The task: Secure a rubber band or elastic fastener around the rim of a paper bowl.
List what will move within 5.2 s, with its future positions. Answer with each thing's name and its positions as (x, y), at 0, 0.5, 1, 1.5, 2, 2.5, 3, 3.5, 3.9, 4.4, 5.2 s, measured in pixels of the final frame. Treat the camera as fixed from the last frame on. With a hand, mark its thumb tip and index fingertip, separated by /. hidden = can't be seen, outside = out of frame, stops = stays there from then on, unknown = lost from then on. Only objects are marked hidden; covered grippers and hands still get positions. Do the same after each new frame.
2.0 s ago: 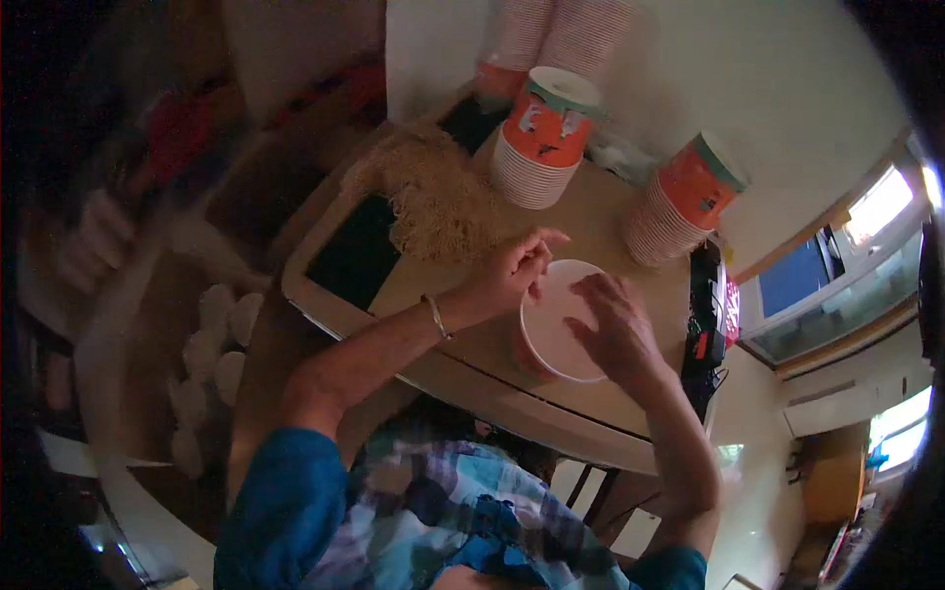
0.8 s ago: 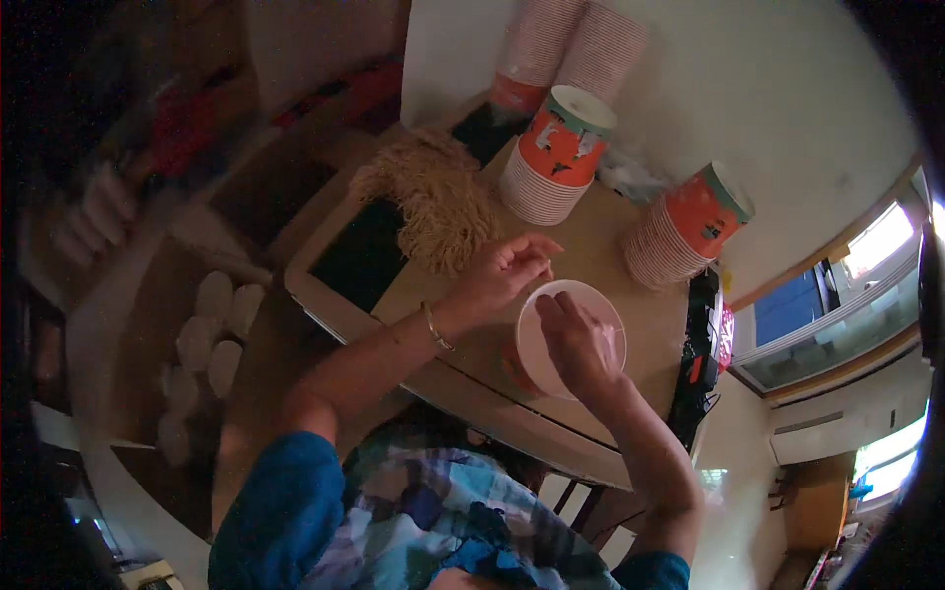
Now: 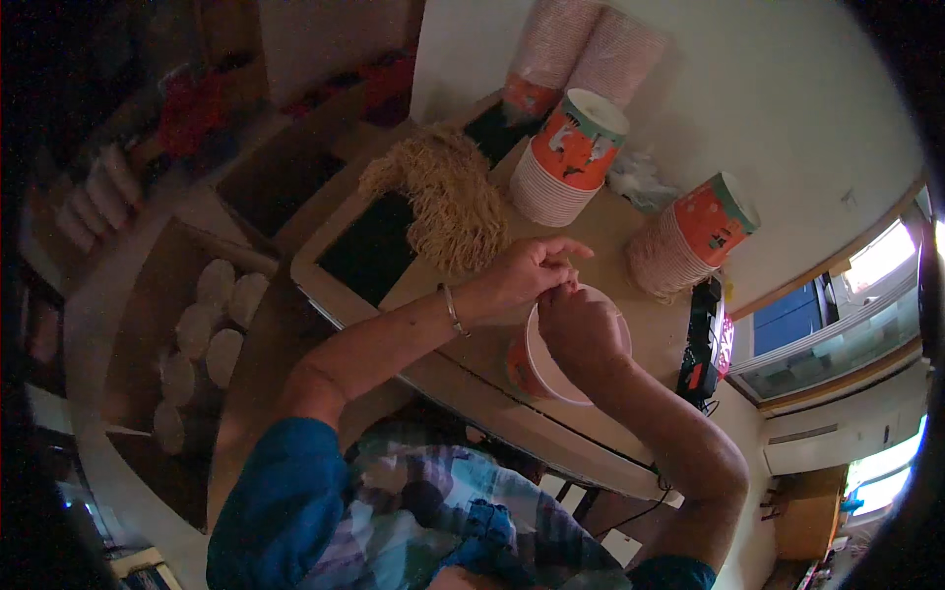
left hand: (571, 276)/(587, 257) (534, 306)/(534, 299) (546, 324)/(537, 313) (533, 310)/(530, 300) (543, 321)/(536, 314) (539, 328)/(545, 306) (527, 313)/(547, 306) (535, 325)/(544, 319) (541, 328)/(542, 321) (536, 306)/(536, 301) (543, 311)/(542, 301)
right hand: (563, 320)/(564, 300) (563, 299)/(554, 313) (564, 300)/(548, 305) (566, 299)/(549, 304) (563, 300)/(549, 304) (563, 301)/(547, 304) (560, 302)/(546, 305) (559, 307)/(544, 312) (560, 308)/(549, 311) (556, 310)/(546, 317) (555, 309)/(555, 309)

